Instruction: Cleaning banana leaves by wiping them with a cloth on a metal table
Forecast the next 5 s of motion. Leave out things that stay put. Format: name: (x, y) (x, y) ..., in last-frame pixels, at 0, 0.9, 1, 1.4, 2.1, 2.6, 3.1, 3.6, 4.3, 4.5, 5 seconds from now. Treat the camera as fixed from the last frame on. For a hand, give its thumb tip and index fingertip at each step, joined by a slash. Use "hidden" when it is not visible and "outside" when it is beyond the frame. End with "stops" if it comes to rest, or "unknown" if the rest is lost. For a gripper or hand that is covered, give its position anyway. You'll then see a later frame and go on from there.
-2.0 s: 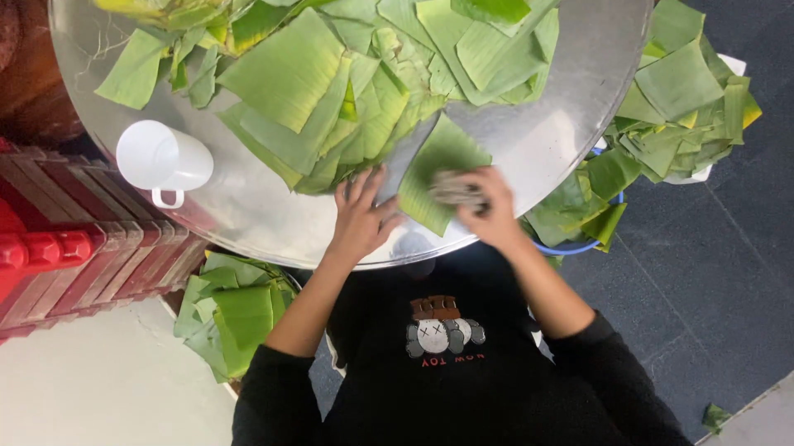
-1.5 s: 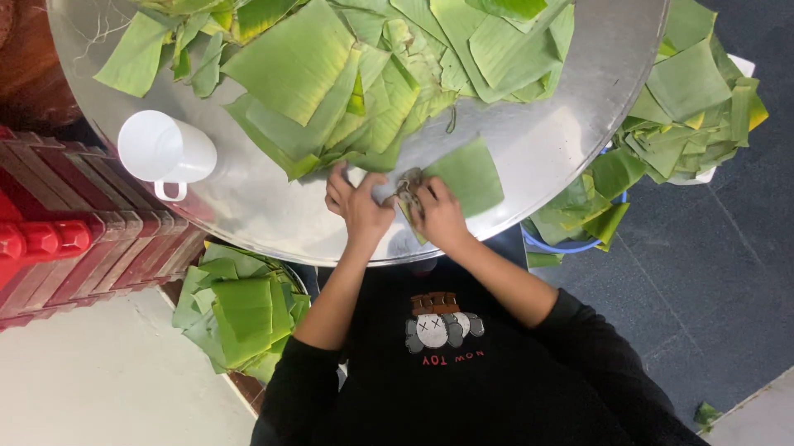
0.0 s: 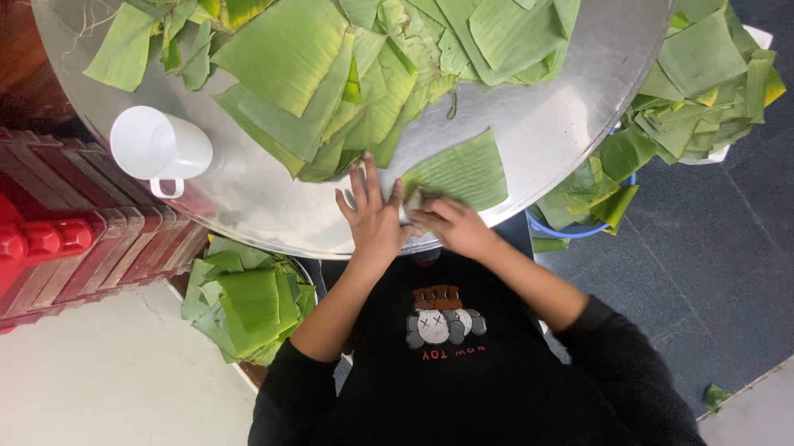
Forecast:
grey-brown cloth: (422, 204) (575, 169) (538, 170) (396, 187) (404, 180) (511, 116) (521, 131) (521, 131) (431, 154) (409, 161) (455, 117)
small rectangular banana leaf piece: (459, 173) (470, 183) (456, 172) (458, 163) (458, 161) (449, 178) (609, 173) (585, 185) hidden hidden hidden
tapered yellow-edged banana leaf piece: (284, 50) (284, 50) (284, 50) (284, 50) (284, 50) (284, 50) (284, 50) (295, 43) (452, 183) (455, 173) (450, 168)
left hand: (418, 235)/(399, 186) (416, 186)/(419, 183) (406, 177)/(404, 170) (409, 218)/(398, 201) (409, 217)/(398, 198) (409, 218)/(411, 190) (363, 163)/(359, 152) (316, 106)/(316, 85) (414, 200)/(407, 175) (409, 201)/(400, 173) (416, 193)/(401, 155)
right hand: (424, 222)/(410, 211) (578, 156)/(578, 160) (527, 171)/(533, 175) (404, 205)/(397, 187) (407, 206)/(396, 186) (464, 151)/(476, 105) (610, 165)/(634, 180) (610, 141)/(627, 128) (439, 170)/(423, 144) (417, 179)/(399, 158) (454, 136)/(446, 118)

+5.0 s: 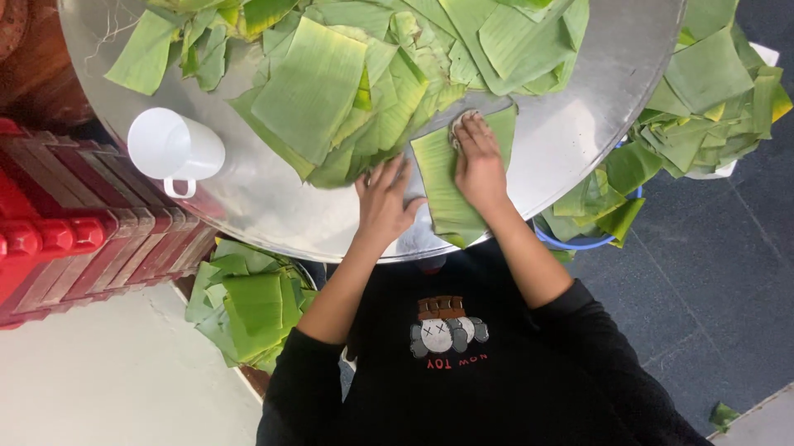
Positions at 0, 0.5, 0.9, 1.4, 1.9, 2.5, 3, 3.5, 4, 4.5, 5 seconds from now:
grey-brown cloth: (464, 128) (420, 159) (439, 220) (499, 160) (467, 157) (446, 173) (452, 229) (410, 177) (441, 137) (530, 136) (547, 146)
tapered yellow-edged banana leaf piece: (459, 176) (466, 174) (458, 178) (451, 187) (447, 187) (446, 170) (447, 168) (449, 170) (436, 190) (446, 212) (463, 175)
left hand: (424, 201)/(411, 163) (419, 212)/(404, 164) (422, 213)/(402, 162) (424, 214)/(397, 160) (420, 208)/(391, 154) (398, 182)/(401, 155) (416, 196)/(395, 155) (422, 242)/(411, 205) (428, 245)/(411, 197) (443, 263)/(451, 257) (408, 164)/(393, 152)
right hand: (463, 146)/(455, 128) (421, 183)/(410, 166) (454, 230)/(435, 229) (452, 148)/(446, 137) (415, 177)/(410, 168) (418, 214)/(419, 205) (447, 281)/(448, 273) (409, 203)/(408, 175) (442, 146)/(432, 138) (559, 117)/(552, 113) (560, 132)/(557, 125)

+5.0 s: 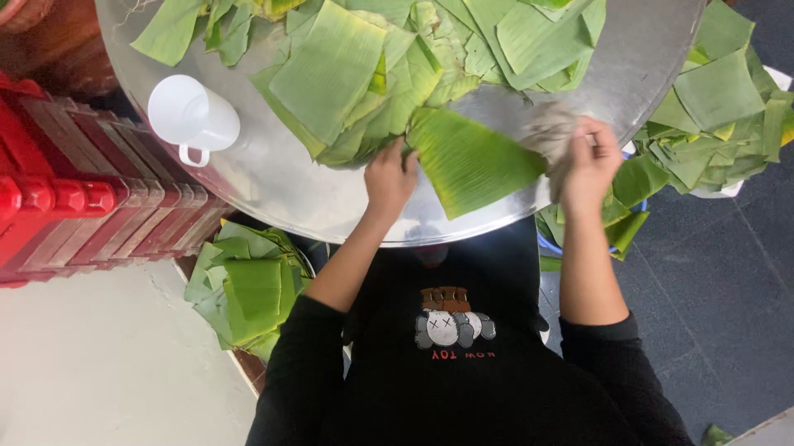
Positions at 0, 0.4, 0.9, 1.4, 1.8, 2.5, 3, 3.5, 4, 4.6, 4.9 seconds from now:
grey-brown cloth: (553, 139) (471, 157) (525, 155) (515, 136) (518, 118) (553, 130) (562, 130) (546, 125) (557, 122) (557, 122) (539, 129)
tapered yellow-edged banana leaf piece: (469, 161) (477, 163) (458, 161) (462, 160) (463, 155) (482, 151) (490, 131) (294, 165) (315, 149) (300, 153) (300, 153)
rectangular banana leaf piece: (493, 35) (493, 35) (493, 35) (493, 35) (493, 35) (493, 35) (493, 35) (493, 35) (499, 36) (470, 164) (470, 168)
left hand: (416, 149)/(402, 136) (422, 178)/(412, 153) (429, 179)/(411, 146) (430, 182)/(422, 160) (443, 200)/(450, 196) (435, 181)/(462, 164) (476, 149)/(485, 142) (258, 191)/(238, 173) (342, 173)/(336, 163) (414, 202)/(417, 174) (422, 220)/(426, 157)
right hand: (566, 125)/(564, 118) (414, 146)/(411, 138) (476, 141)/(471, 141) (492, 105)/(489, 105) (546, 99)/(543, 95) (589, 113)/(588, 106) (595, 115)/(593, 106) (573, 108)/(571, 102) (504, 80)/(508, 81) (517, 172)/(528, 152) (545, 110)/(546, 101)

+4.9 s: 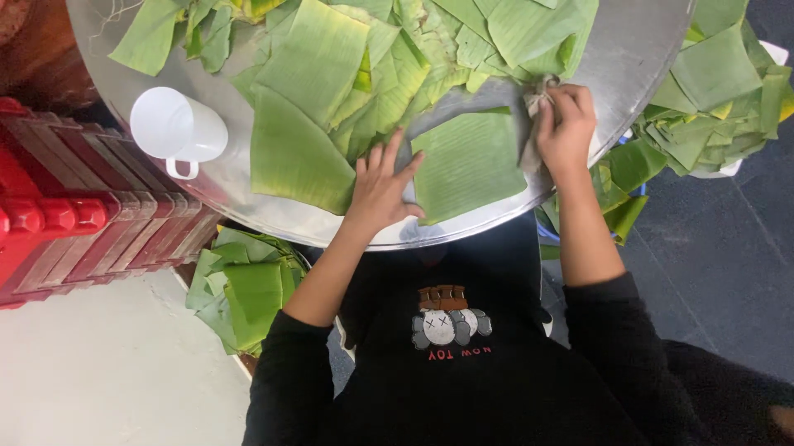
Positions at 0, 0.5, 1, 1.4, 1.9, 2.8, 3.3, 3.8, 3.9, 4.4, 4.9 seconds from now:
grey-brown cloth: (537, 124) (414, 168) (434, 153) (490, 118) (428, 188) (423, 161) (432, 166) (515, 111) (514, 114) (467, 161) (542, 129)
left hand: (419, 219)/(421, 155) (421, 210)/(406, 147) (422, 212)/(406, 146) (421, 213)/(411, 148) (412, 219)/(408, 146) (421, 215)/(406, 152) (424, 220)/(403, 151) (425, 222)/(401, 144) (426, 223)/(399, 147) (425, 223)/(401, 156) (437, 241)/(436, 220)
right hand: (542, 101)/(543, 92) (421, 179)/(413, 164) (441, 169)/(425, 138) (493, 131)/(479, 104) (418, 205)/(404, 189) (427, 172)/(412, 158) (414, 156)/(408, 150) (502, 85)/(496, 82) (508, 84)/(503, 81) (460, 171)/(458, 165) (530, 154)/(543, 132)

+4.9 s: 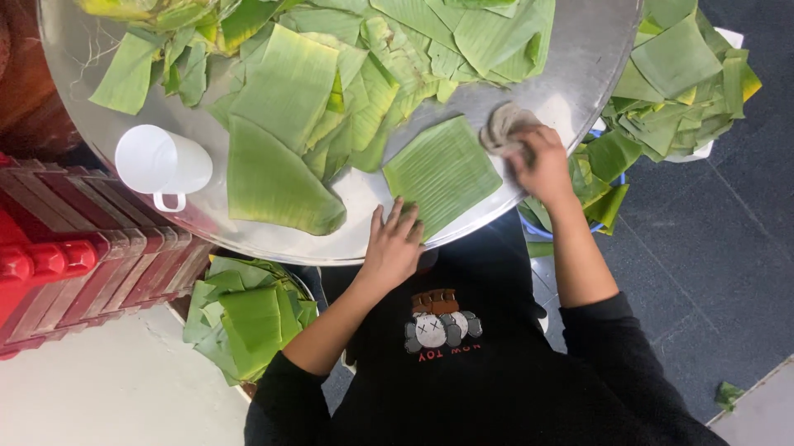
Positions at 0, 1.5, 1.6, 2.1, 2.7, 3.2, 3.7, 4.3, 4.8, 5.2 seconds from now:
grey-brown cloth: (509, 129) (422, 152) (439, 151) (483, 178) (497, 174) (481, 154) (482, 151) (503, 185) (477, 179) (442, 188)
rectangular banana leaf piece: (442, 176) (432, 170) (425, 173) (431, 170) (251, 170) stops
rounded banana leaf piece: hidden hidden hidden hidden hidden hidden (403, 51) (449, 140) (431, 172) (431, 165)
left hand: (424, 247)/(420, 227) (376, 194)/(366, 178) (388, 193)/(368, 179) (397, 191)/(378, 158) (227, 210)/(196, 200) (382, 163)/(373, 140) (427, 82)/(427, 84) (435, 200)/(446, 197) (423, 215)/(409, 175) (418, 224)/(380, 150)
right hand: (503, 154)/(513, 133) (408, 171)/(403, 140) (423, 163)/(421, 128) (468, 206)/(462, 180) (495, 165)/(492, 159) (468, 138)/(465, 134) (471, 138)/(469, 136) (515, 130)/(517, 127) (464, 174)/(467, 163) (397, 192)/(387, 164)

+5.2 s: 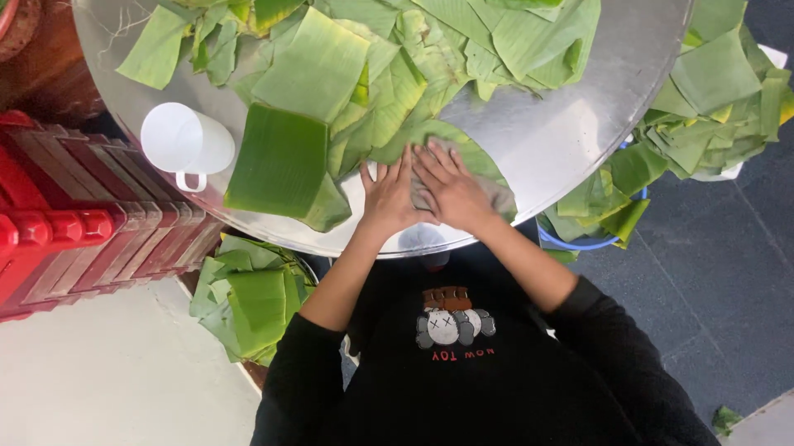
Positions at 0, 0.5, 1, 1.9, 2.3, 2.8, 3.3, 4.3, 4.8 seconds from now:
grey-brown cloth: (465, 192) (451, 168) (451, 161) (445, 215) (508, 177) (552, 162) (527, 161) (448, 218) (517, 167)
rounded banana leaf piece: (457, 167) (463, 178) (468, 176) (465, 177) (459, 176) (473, 175) (451, 167) (455, 160) (458, 186)
left hand: (437, 227)/(406, 148) (438, 226)/(405, 142) (436, 209)/(415, 142) (424, 183)/(417, 146) (435, 190)/(421, 145) (463, 213)/(466, 209) (416, 170)/(401, 159) (414, 187)/(407, 162) (427, 185)/(427, 178)
right hand: (419, 192)/(411, 163) (414, 160)/(409, 140) (435, 155)/(431, 147) (439, 230)/(433, 218) (494, 187)/(511, 152) (576, 154)/(574, 135) (546, 163)/(543, 146) (431, 240)/(416, 233) (497, 182)/(493, 165)

